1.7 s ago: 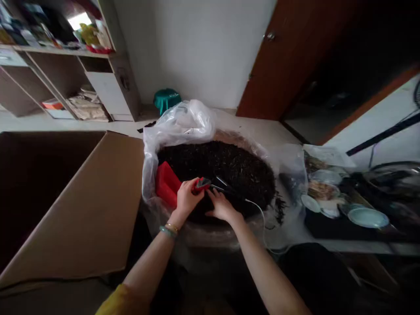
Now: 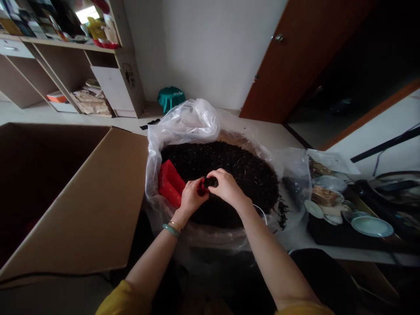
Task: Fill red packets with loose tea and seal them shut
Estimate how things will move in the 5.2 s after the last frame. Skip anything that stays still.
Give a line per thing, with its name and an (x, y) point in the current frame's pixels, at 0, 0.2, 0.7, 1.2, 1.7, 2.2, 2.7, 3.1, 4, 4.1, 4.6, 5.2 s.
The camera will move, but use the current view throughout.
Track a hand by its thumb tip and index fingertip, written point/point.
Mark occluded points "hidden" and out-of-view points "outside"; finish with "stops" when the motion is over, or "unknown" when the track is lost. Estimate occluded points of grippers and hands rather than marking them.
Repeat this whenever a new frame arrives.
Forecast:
red tea packet: (203, 187) (204, 187) (202, 188) (198, 183) (199, 185) (201, 186) (201, 187) (203, 184) (209, 187) (210, 190) stops
handful of dark tea leaves: hidden hidden hidden hidden (218, 200) (209, 178) hidden hidden hidden hidden hidden hidden
left hand: (205, 192)/(204, 180) (205, 193)/(204, 180) (206, 192)/(204, 180) (200, 185)/(195, 174) (203, 187)/(199, 178) (203, 191)/(200, 178) (205, 192)/(200, 177) (204, 192)/(201, 178) (214, 194)/(209, 180) (215, 196)/(214, 185) (217, 196)/(216, 185) (219, 200)/(215, 192)
right hand: (211, 186)/(205, 179) (211, 187)/(208, 187) (207, 182)/(201, 175) (198, 223)/(192, 198) (215, 203)/(210, 198) (209, 183)/(204, 174) (212, 184)/(201, 184) (202, 186)/(203, 189) (221, 185)/(216, 180) (216, 192)/(211, 183) (219, 182)/(217, 183) (214, 191)/(213, 191)

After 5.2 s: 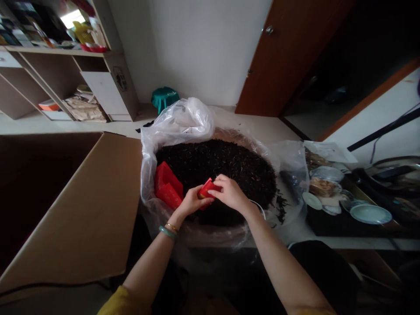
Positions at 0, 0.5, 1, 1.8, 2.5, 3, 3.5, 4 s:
red tea packet: (209, 189) (208, 190) (206, 196) (202, 196) (207, 197) (206, 197) (206, 201) (207, 200)
left hand: (215, 199)/(211, 191) (214, 199)/(210, 191) (209, 190)/(209, 186) (203, 185)/(201, 186) (215, 204)/(212, 195) (215, 203)/(210, 199) (211, 191)/(213, 193) (209, 187)/(211, 194)
right hand: (209, 191)/(209, 191) (212, 189)/(208, 188) (213, 190)/(210, 187) (209, 187)/(209, 184) (213, 199)/(214, 198) (210, 198)/(208, 197) (213, 190)/(211, 184) (211, 188)/(210, 186)

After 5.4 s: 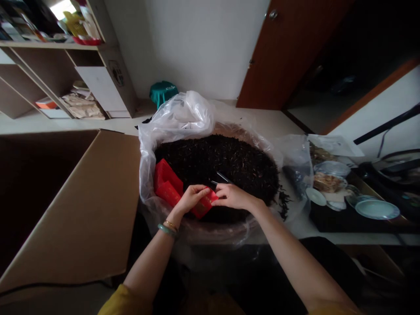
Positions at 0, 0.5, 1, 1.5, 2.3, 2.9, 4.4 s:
left hand: (212, 189)/(212, 195) (209, 185)/(210, 189) (208, 186)/(208, 189) (206, 181)/(208, 187) (211, 197)/(212, 191) (209, 190)/(207, 190) (215, 203)/(209, 201)
right hand: (212, 203)/(218, 206) (210, 190)/(212, 185) (211, 187)/(211, 184) (209, 200)/(206, 196) (206, 206)/(206, 204) (210, 192)/(212, 187) (219, 195)/(221, 201)

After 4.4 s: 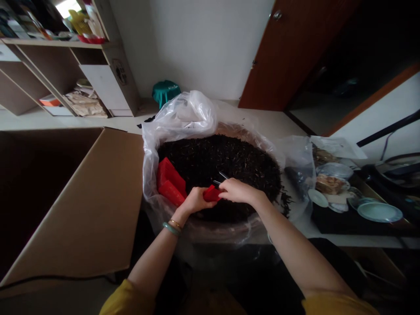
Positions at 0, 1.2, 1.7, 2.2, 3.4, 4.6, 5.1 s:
red tea packet: (210, 194) (204, 193) (201, 191) (203, 195) (203, 195) (201, 199) (199, 207)
black corded heat sealer: (222, 179) hidden (223, 181) (210, 181) (211, 181) (225, 184) (225, 184)
left hand: (216, 202)/(210, 200) (215, 192)/(212, 188) (212, 189)/(210, 185) (214, 194)/(211, 191) (214, 193)/(212, 191) (203, 179)/(204, 187) (192, 181)/(197, 178)
right hand: (221, 194)/(222, 200) (215, 177)/(213, 177) (226, 185)/(226, 176) (212, 187)/(207, 178) (213, 185)/(208, 178) (208, 182)/(209, 185) (200, 193)/(197, 192)

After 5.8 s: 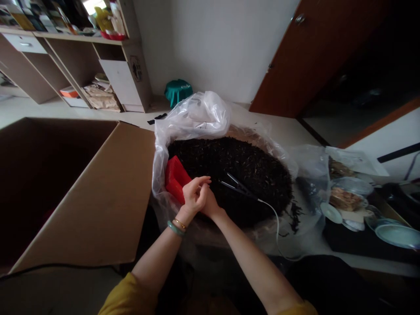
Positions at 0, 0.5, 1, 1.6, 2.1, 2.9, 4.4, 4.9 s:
red tea packet: hidden hidden (195, 176) (211, 189) (213, 188) (213, 196) (215, 193) (218, 185)
left hand: (206, 185)/(211, 179) (211, 191)/(215, 185) (204, 186)/(201, 174) (212, 181)/(213, 179) (213, 181)/(215, 180) (212, 188)/(210, 194) (212, 184)/(215, 184) (213, 183)/(214, 182)

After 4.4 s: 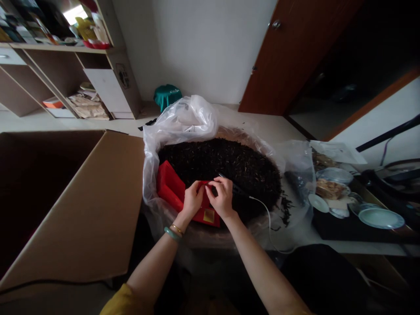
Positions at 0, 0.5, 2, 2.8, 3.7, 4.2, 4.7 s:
red tea packet: (206, 194) (209, 187) (211, 194) (210, 197) (192, 182) stops
left hand: (203, 186)/(206, 186) (204, 185)/(205, 184) (214, 200)/(215, 185) (212, 200)/(213, 185) (197, 181)/(189, 174) stops
right hand: (209, 186)/(207, 183) (214, 183)/(216, 191) (214, 185)/(209, 190) (208, 185)/(206, 196) (195, 185)/(196, 163) unknown

